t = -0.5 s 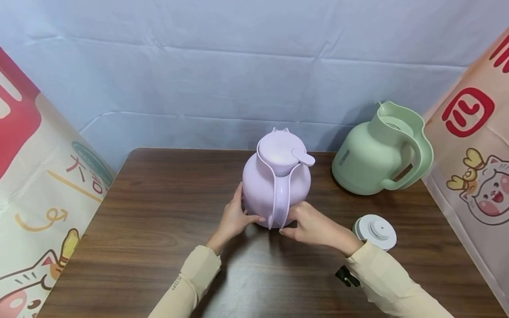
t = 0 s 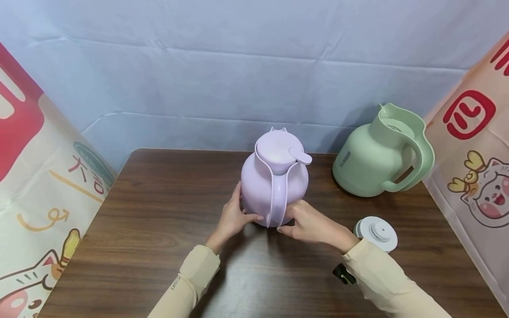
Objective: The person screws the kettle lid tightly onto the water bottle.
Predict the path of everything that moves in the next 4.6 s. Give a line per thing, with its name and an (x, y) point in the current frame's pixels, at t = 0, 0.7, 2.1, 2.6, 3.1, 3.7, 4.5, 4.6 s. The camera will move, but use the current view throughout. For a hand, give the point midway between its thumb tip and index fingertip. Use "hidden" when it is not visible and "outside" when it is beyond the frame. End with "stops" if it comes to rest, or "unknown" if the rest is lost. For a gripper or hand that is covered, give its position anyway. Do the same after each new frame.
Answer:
lilac thermos kettle: (274, 178) (269, 174) (258, 164) (255, 159) (253, 154) (252, 150) stops
left hand: (257, 198) (253, 194) (244, 183) (242, 178) (241, 174) (239, 170) (240, 166) (240, 166)
right hand: (284, 227) (279, 222) (267, 206) (265, 200) (263, 193) (261, 186) (260, 182) (260, 182)

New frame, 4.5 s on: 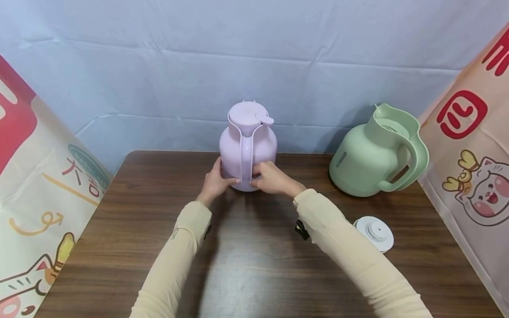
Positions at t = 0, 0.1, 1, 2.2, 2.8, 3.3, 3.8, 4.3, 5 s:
left hand: (236, 167) (236, 167) (236, 170) (236, 179) (241, 187) (244, 192) (247, 198) (250, 203) (252, 208)
right hand: (257, 183) (257, 183) (257, 184) (256, 183) (267, 185) (274, 189) (283, 193) (291, 199) (304, 209)

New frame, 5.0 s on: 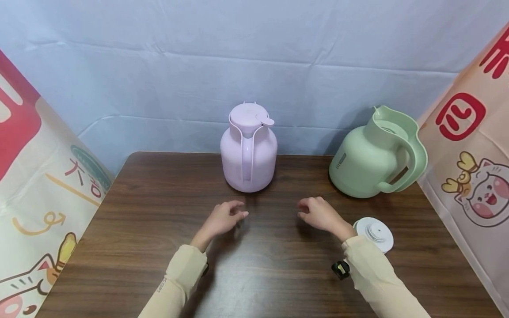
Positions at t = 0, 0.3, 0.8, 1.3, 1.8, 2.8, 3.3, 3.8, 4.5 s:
left hand: (252, 209) (253, 211) (259, 216) (263, 220) (269, 223) (279, 229) (281, 233) (280, 236) (275, 235)
right hand: (304, 210) (309, 212) (318, 213) (329, 210) (342, 208) (375, 208) (389, 208) (400, 198) (409, 188)

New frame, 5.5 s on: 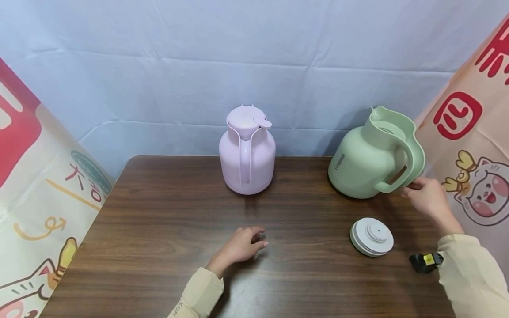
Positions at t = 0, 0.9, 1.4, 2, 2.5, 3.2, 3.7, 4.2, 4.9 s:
green thermos kettle: (373, 155) (373, 155) (373, 155) (372, 156) (372, 157) (371, 157) (368, 159) (364, 162) (355, 166)
right hand: (406, 187) (405, 188) (404, 189) (402, 190) (399, 191) (395, 192) (392, 196) (387, 200) (379, 206)

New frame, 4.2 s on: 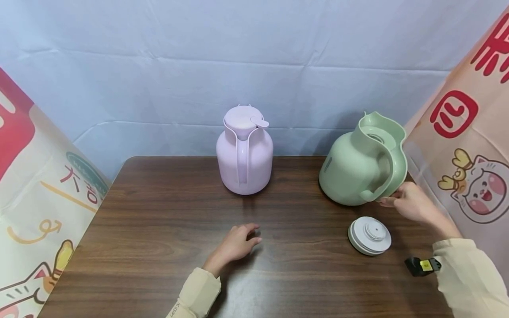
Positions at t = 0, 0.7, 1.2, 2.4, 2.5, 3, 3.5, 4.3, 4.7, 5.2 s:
green thermos kettle: (361, 162) (353, 165) (346, 169) (326, 179) (324, 180) (314, 184) (304, 188) (298, 190) (293, 190) (290, 190)
left hand: (266, 231) (266, 232) (266, 233) (268, 230) (268, 230) (269, 226) (274, 218) (271, 213) (268, 211) (265, 211)
right hand: (385, 199) (376, 205) (369, 209) (347, 223) (345, 224) (334, 230) (325, 236) (319, 242) (313, 242) (310, 243)

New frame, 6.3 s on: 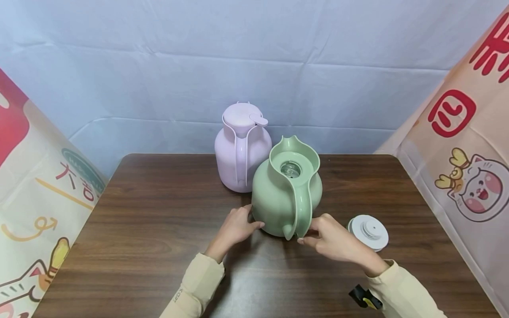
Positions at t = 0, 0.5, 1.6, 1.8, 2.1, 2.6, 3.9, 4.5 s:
left hand: (266, 215) (267, 225) (287, 231) (292, 233) (295, 234) stops
right hand: (303, 240) (303, 239) (315, 231) (321, 229) (327, 228) (339, 221) (363, 226) (362, 227)

